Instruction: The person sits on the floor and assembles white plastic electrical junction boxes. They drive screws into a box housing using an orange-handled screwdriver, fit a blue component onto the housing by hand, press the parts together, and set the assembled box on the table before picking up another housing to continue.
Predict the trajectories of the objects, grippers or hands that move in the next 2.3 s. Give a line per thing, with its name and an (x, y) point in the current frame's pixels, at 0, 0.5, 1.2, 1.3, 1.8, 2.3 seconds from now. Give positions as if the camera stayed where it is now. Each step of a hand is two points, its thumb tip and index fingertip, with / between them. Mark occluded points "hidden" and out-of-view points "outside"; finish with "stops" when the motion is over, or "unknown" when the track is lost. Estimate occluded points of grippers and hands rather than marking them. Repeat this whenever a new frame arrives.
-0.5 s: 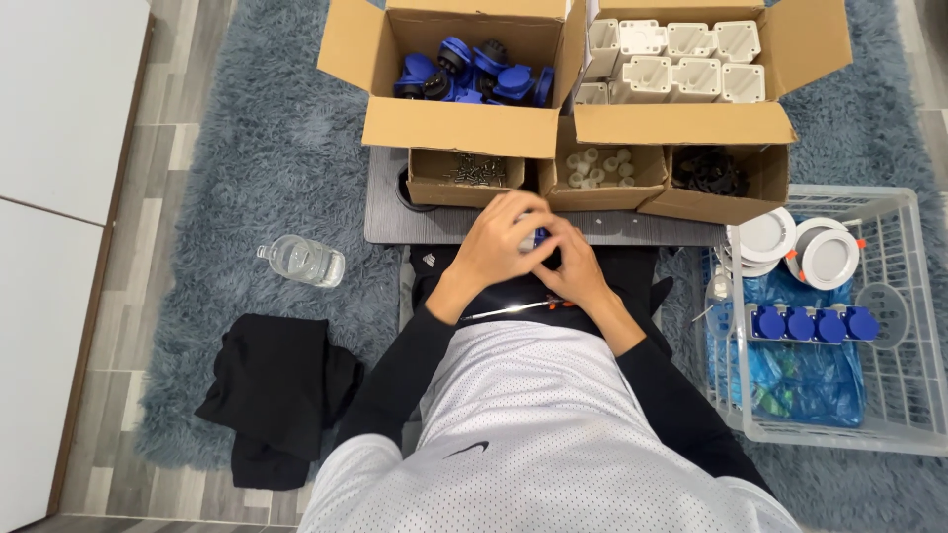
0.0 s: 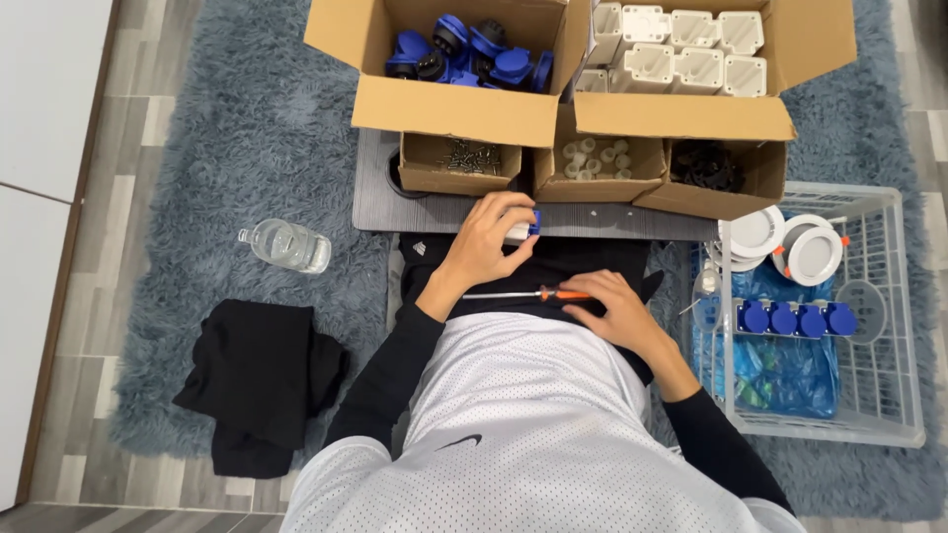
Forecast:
orange-handled screwdriver: (536, 295) (606, 270) (623, 255) stops
right hand: (565, 306)/(563, 288) (661, 273)/(655, 262) (678, 260)/(673, 253) (678, 261)/(672, 253) (671, 261)/(661, 256) (672, 266)/(666, 253)

